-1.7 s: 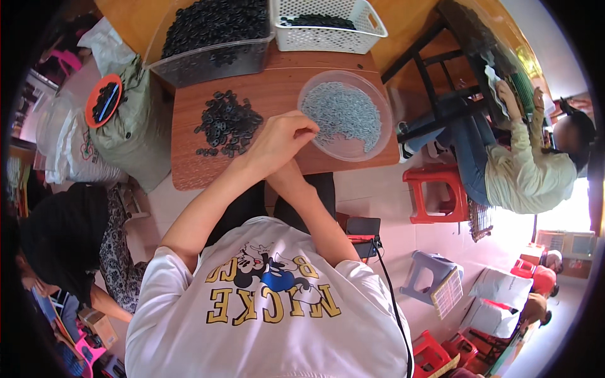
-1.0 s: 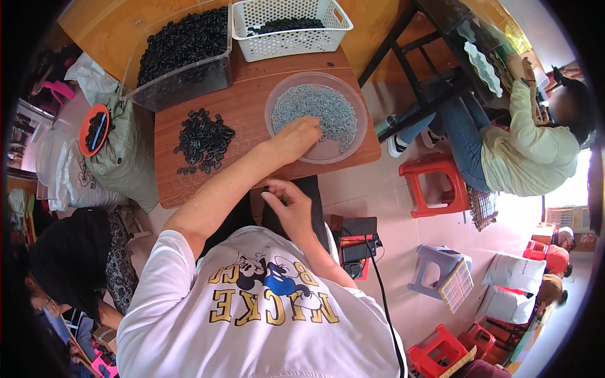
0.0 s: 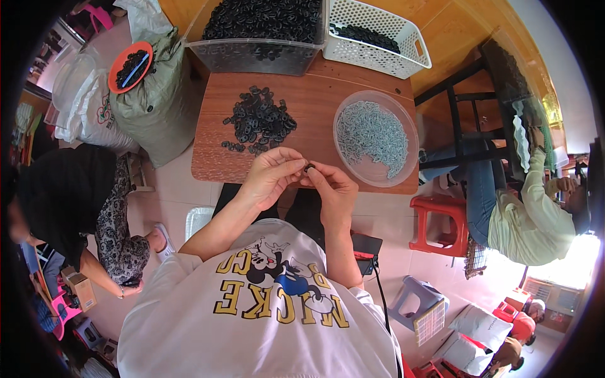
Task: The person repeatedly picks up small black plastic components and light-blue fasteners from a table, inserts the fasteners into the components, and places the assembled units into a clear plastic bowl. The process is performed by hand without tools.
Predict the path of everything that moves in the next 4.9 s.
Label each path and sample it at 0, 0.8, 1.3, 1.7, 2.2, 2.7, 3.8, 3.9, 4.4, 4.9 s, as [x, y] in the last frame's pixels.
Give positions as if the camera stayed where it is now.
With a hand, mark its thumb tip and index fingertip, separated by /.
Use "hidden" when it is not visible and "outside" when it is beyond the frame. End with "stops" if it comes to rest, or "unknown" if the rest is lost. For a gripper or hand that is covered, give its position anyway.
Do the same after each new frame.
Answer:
small black plastic piece: [309, 167] [307, 168] [301, 172] [302, 169] [297, 166] [289, 160] stops
small black plastic piece: hidden hidden hidden hidden [244, 138] [273, 146] [284, 152] [284, 153] [285, 159] [287, 160]
small light-blue metal fastener: [305, 164] [304, 168] [297, 174] [297, 170] [292, 166] [285, 159] hidden hidden hidden hidden
left hand: [296, 161]/[299, 157] [297, 165]/[297, 160] [293, 172]/[295, 161] [245, 142]/[241, 135] [244, 141]/[242, 134] [263, 146]/[269, 141] [274, 160]/[277, 149] [274, 160]/[278, 150] [276, 165]/[279, 156] [279, 171]/[282, 157]
right hand: [312, 171]/[312, 163] [308, 173]/[308, 167] [302, 177]/[303, 172] [303, 173]/[303, 167] [299, 170]/[300, 164] [291, 163]/[289, 156] [293, 165]/[294, 164] [292, 166]/[293, 165] [289, 168]/[291, 154] [290, 171]/[292, 152]

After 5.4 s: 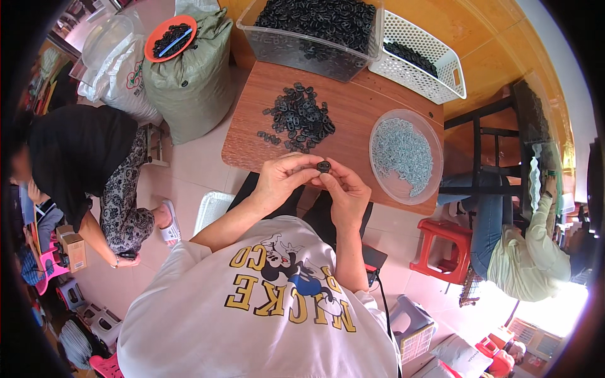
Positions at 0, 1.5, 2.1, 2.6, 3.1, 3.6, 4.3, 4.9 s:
small black plastic piece: hidden hidden [307, 150] [303, 150] [341, 190] [325, 202] [331, 200] [377, 197]
small light-blue metal fastener: hidden hidden hidden hidden hidden hidden [401, 172] [393, 163]
left hand: [314, 173]/[321, 161] outside outside outside [370, 184]/[369, 182] [382, 171]/[382, 169] [399, 170]/[398, 169] [388, 159]/[390, 157]
right hand: [324, 176]/[327, 160] [410, 70]/[430, 62] [311, 154]/[313, 145] [306, 154]/[309, 147] [340, 193]/[338, 186] [328, 204]/[323, 200] [334, 205]/[330, 200] [378, 199]/[377, 195]

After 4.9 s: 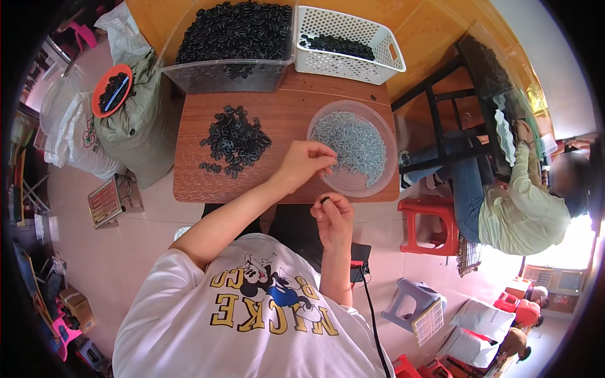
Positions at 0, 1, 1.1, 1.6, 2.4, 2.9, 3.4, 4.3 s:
small black plastic piece: [325, 199] [350, 178] [349, 177] [307, 172] [303, 179] [297, 180] [297, 183] [289, 185]
small light-blue metal fastener: [337, 160] [349, 166] [338, 160] [302, 171] [299, 179] [293, 180] [294, 183] [285, 187]
left hand: [330, 158]/[332, 155] [342, 164]/[344, 163] [332, 160]/[335, 159] [293, 169]/[296, 165] [292, 176]/[295, 167] [286, 177]/[288, 167] [286, 181]/[287, 170] [278, 182]/[283, 179]
right hand: [327, 201]/[325, 197] [351, 182]/[350, 175] [350, 182]/[350, 175] [309, 178]/[311, 168] [305, 184]/[306, 177] [298, 185]/[298, 179] [297, 188]/[298, 182] [292, 189]/[292, 183]

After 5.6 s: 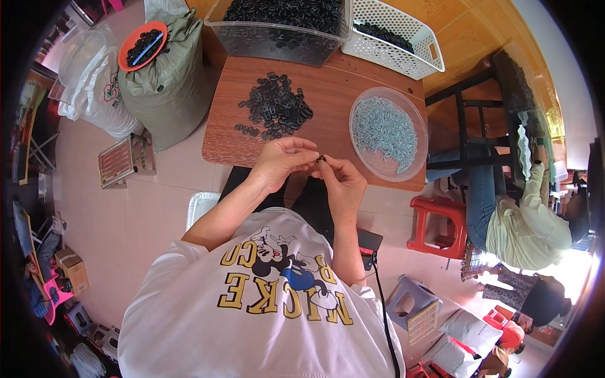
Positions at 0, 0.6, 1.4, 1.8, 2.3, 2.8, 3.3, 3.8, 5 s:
small black plastic piece: [321, 159] [312, 163] [305, 167] [310, 164] [310, 164] [312, 148] [312, 146] [313, 144] [301, 155]
small black plastic piece: hidden hidden hidden [278, 135] [276, 127] [290, 130] [298, 137] [303, 139] [301, 143]
small light-blue metal fastener: [318, 160] [309, 164] [301, 166] [305, 162] [306, 162] [308, 145] [309, 142] [312, 141] hidden
left hand: [312, 153]/[313, 147] [305, 160]/[308, 150] [296, 164]/[298, 155] [276, 139]/[277, 131] [276, 130]/[275, 122] [283, 131]/[287, 120] [290, 137]/[299, 128] [294, 144]/[298, 136] [290, 147]/[292, 135]
right hand: [323, 164]/[324, 157] [314, 166]/[313, 162] [307, 170]/[306, 167] [312, 167]/[313, 163] [313, 168]/[313, 163] [315, 151]/[315, 146] [315, 149]/[316, 140] [319, 147]/[317, 138] [307, 155]/[306, 152]

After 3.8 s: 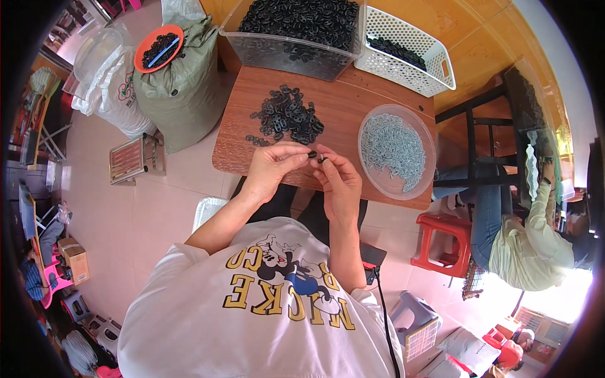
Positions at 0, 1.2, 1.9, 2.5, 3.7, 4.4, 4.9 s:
small black plastic piece: [321, 160] [309, 169] [309, 172] [311, 169] [313, 170] [318, 169] hidden
small black plastic piece: [312, 154] [309, 157] [308, 159] [311, 162] [313, 167] [317, 167] hidden
left hand: [302, 158]/[307, 150] [299, 161]/[302, 149] [300, 164]/[302, 153] [301, 164]/[307, 158] [304, 177]/[312, 163] [308, 175]/[313, 158] [283, 194]/[291, 187]
right hand: [327, 162]/[325, 154] [315, 170]/[314, 167] [315, 172]/[314, 170] [315, 170]/[317, 160] [315, 178]/[317, 163] [319, 176]/[322, 163] [395, 58]/[406, 51]

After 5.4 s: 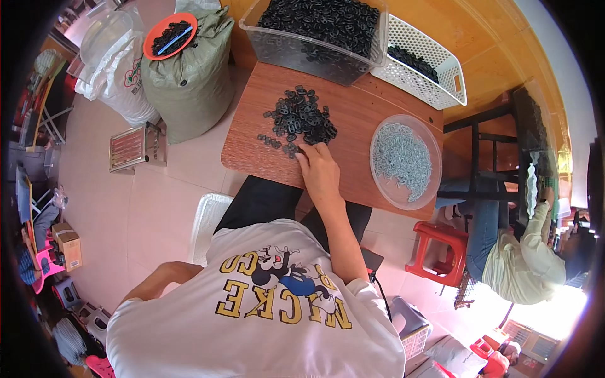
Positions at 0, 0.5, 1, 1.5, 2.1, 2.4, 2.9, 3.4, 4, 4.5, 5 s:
small black plastic piece: [299, 150] [295, 149] [342, 216] [353, 216] [377, 198] [362, 187] [355, 179] [354, 180] [339, 178] stops
small light-blue metal fastener: hidden hidden hidden hidden [347, 189] [343, 188] [337, 178] [335, 176] [335, 171] [334, 177] [335, 180]
left hand: [206, 290]/[202, 290] [202, 247]/[198, 246] [389, 181]/[390, 176] [385, 177]/[385, 173] [342, 183]/[343, 183] [334, 180]/[335, 177] [327, 173]/[328, 169] [326, 172]/[327, 166] [326, 168]/[324, 161] [328, 171]/[328, 166] [330, 173]/[329, 167]
right hand: [302, 155]/[304, 147] [300, 154]/[305, 151] [341, 220]/[345, 214] [352, 220]/[354, 215] [378, 201]/[375, 197] [360, 188]/[358, 184] [357, 182]/[354, 176] [352, 184]/[355, 174] [341, 182]/[342, 176] [339, 184]/[339, 180] [339, 185]/[341, 182]

